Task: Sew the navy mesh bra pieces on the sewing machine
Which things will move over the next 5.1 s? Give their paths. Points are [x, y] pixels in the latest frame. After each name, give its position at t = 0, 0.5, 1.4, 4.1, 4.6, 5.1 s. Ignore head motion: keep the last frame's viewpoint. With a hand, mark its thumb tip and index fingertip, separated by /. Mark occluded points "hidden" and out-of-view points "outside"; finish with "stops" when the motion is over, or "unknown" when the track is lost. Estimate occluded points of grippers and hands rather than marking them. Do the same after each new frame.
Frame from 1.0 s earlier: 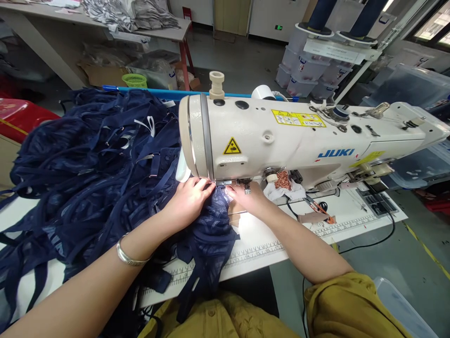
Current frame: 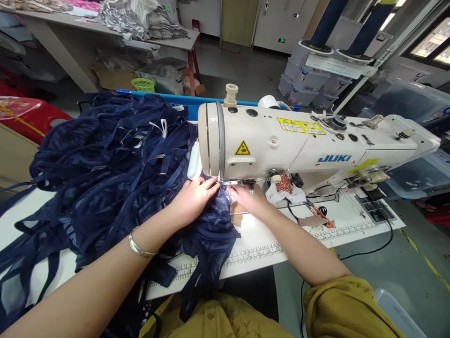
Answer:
navy mesh bra: [212, 230] [205, 224] [206, 223] [171, 220] [166, 210] [166, 195]
left hand: [207, 193]/[218, 186] [204, 191]/[219, 185] [200, 191]/[216, 183] [204, 210]/[204, 188] [200, 185]/[203, 179] [208, 181]/[210, 180]
right hand: [229, 187]/[227, 185] [227, 187]/[227, 189] [224, 190]/[223, 190] [271, 170]/[269, 166] unknown

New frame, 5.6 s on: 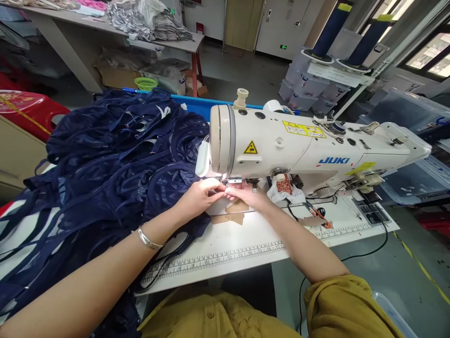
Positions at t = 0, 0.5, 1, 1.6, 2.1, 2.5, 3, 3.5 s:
left hand: [226, 193]/[227, 195] [223, 189]/[223, 194] [218, 187]/[218, 191] [225, 193]/[221, 195] [224, 192]/[220, 196] [219, 188]/[215, 191] [211, 198]/[222, 189] [209, 197]/[224, 188]

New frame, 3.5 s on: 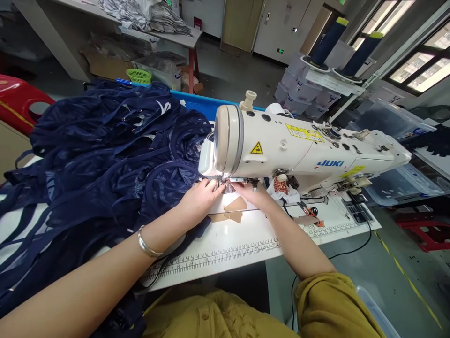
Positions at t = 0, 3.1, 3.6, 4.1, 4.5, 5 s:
navy mesh bra: hidden [189, 212] [208, 208] [211, 208] stops
left hand: [208, 195]/[222, 187] [121, 162]/[104, 146] [208, 147]/[205, 148] unknown
right hand: [231, 182]/[228, 184] [211, 219]/[195, 212] [220, 190]/[220, 194] [225, 187]/[224, 190] [225, 185]/[225, 188] [230, 184]/[229, 188]

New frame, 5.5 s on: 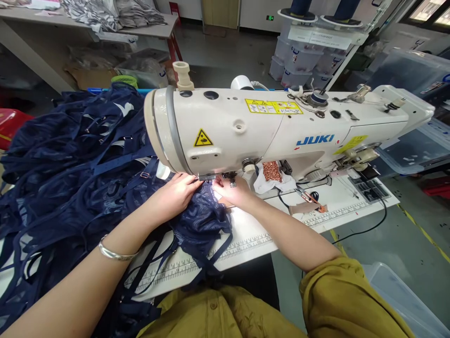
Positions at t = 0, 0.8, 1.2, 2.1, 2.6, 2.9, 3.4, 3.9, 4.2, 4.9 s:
navy mesh bra: [196, 215] [197, 215] [195, 214] [195, 215] [196, 215] [196, 214] [196, 214] [190, 215] [190, 213] [169, 212]
left hand: [194, 189]/[204, 183] [196, 189]/[205, 185] [196, 189]/[205, 186] [195, 189]/[206, 184] [195, 189]/[206, 184] [195, 189]/[205, 183] [195, 189]/[205, 183] [189, 190]/[205, 183] [191, 187]/[203, 183] [157, 187]/[182, 176]

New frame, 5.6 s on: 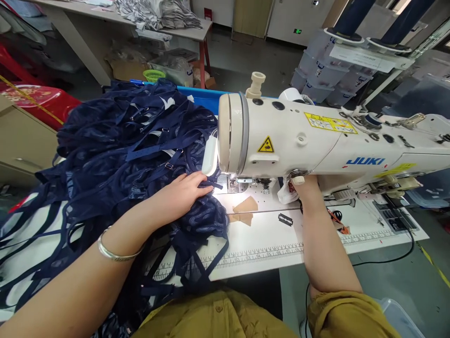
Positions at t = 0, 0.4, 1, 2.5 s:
left hand: [186, 192]/[212, 190] [210, 184]/[215, 183] [226, 191]/[229, 191] [213, 189]/[230, 187]

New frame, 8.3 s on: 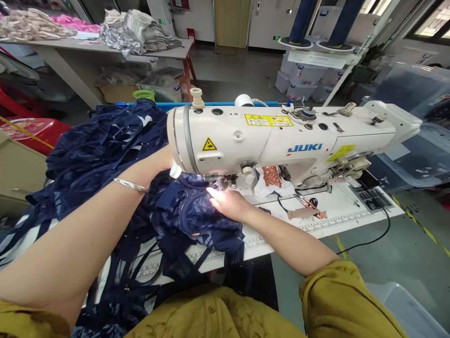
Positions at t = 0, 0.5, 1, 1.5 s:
right hand: [211, 200]/[207, 190] [212, 199]/[209, 187] [211, 199]/[208, 188] [215, 186]/[217, 184]

